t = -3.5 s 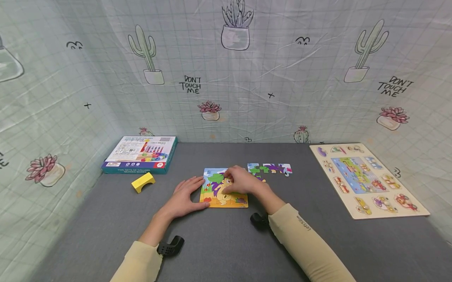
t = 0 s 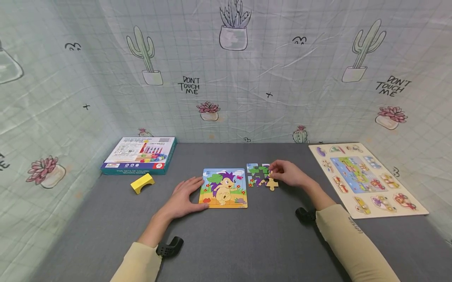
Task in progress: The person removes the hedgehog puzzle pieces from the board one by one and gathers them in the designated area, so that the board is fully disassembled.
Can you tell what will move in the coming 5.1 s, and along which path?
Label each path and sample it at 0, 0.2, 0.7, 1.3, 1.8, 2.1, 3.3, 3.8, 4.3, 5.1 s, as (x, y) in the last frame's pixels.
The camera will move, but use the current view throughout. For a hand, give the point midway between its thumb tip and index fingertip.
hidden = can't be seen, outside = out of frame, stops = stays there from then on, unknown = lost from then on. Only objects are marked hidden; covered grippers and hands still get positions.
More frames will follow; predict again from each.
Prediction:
right hand: (269, 174) (269, 174) (268, 179) (268, 179) (259, 171) (243, 172) (233, 186) (233, 187) (233, 186) (238, 177)

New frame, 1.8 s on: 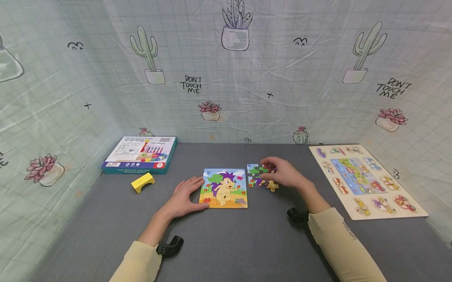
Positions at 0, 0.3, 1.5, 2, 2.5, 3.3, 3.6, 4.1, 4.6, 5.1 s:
hedgehog-snout and red flower edge puzzle piece: (237, 187) (237, 187) (237, 187) (236, 186) (236, 185) (240, 179) (246, 174) (269, 172) (284, 178) (287, 182)
right hand: (259, 172) (244, 172) (234, 186) (233, 187) (233, 186) (239, 177) (248, 172) (268, 170) (282, 175) (286, 179)

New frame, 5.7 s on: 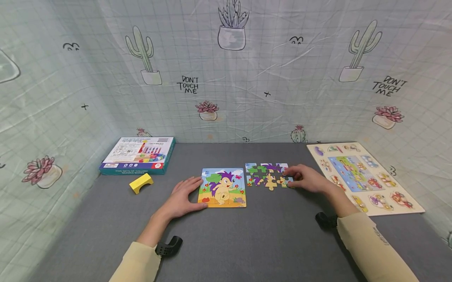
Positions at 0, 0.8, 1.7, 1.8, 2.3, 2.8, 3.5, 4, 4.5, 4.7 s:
right hand: (285, 180) (286, 180) (250, 173) (244, 175) (221, 182) (210, 190) (208, 195) (207, 196) (207, 192) (206, 191)

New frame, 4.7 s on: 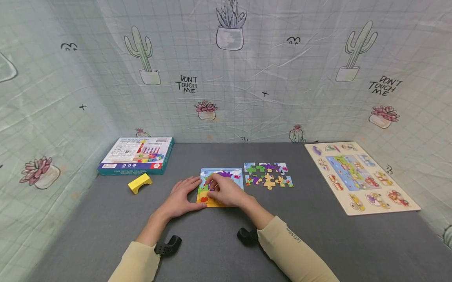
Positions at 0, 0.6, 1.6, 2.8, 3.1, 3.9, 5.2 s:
orange corner puzzle piece with red apple: (205, 196) (209, 193) (240, 180) (255, 196) stops
right hand: (205, 190) (208, 183) (240, 172) (254, 188) (253, 189) (252, 196) (251, 197)

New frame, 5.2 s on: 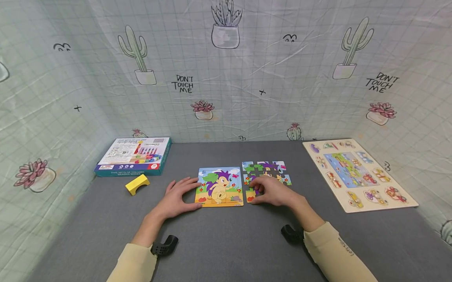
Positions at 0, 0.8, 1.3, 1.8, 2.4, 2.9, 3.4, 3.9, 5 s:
yellow-orange hedgehog-feet edge puzzle piece: (219, 198) (219, 198) (219, 198) (219, 198) (219, 198) (219, 197) (219, 193) (230, 183) (267, 188)
right hand: (249, 196) (237, 190) (218, 189) (218, 194) (220, 198) (221, 194) (222, 190) (233, 180) (269, 185)

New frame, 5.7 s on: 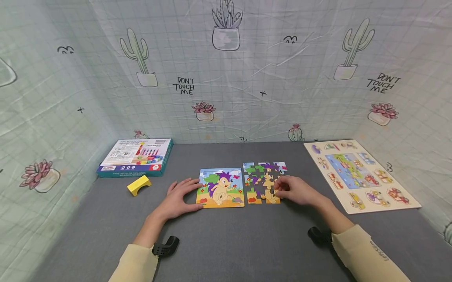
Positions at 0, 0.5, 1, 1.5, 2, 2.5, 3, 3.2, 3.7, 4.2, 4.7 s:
orange corner puzzle piece with grey stone: (234, 198) (234, 198) (234, 198) (234, 198) (234, 198) (234, 198) (234, 198) (234, 198) (234, 195) (235, 194) (242, 189)
right hand: (274, 193) (273, 198) (274, 198) (271, 191) (254, 185) (236, 186) (231, 192) (231, 194) (231, 193) (232, 191) (242, 183)

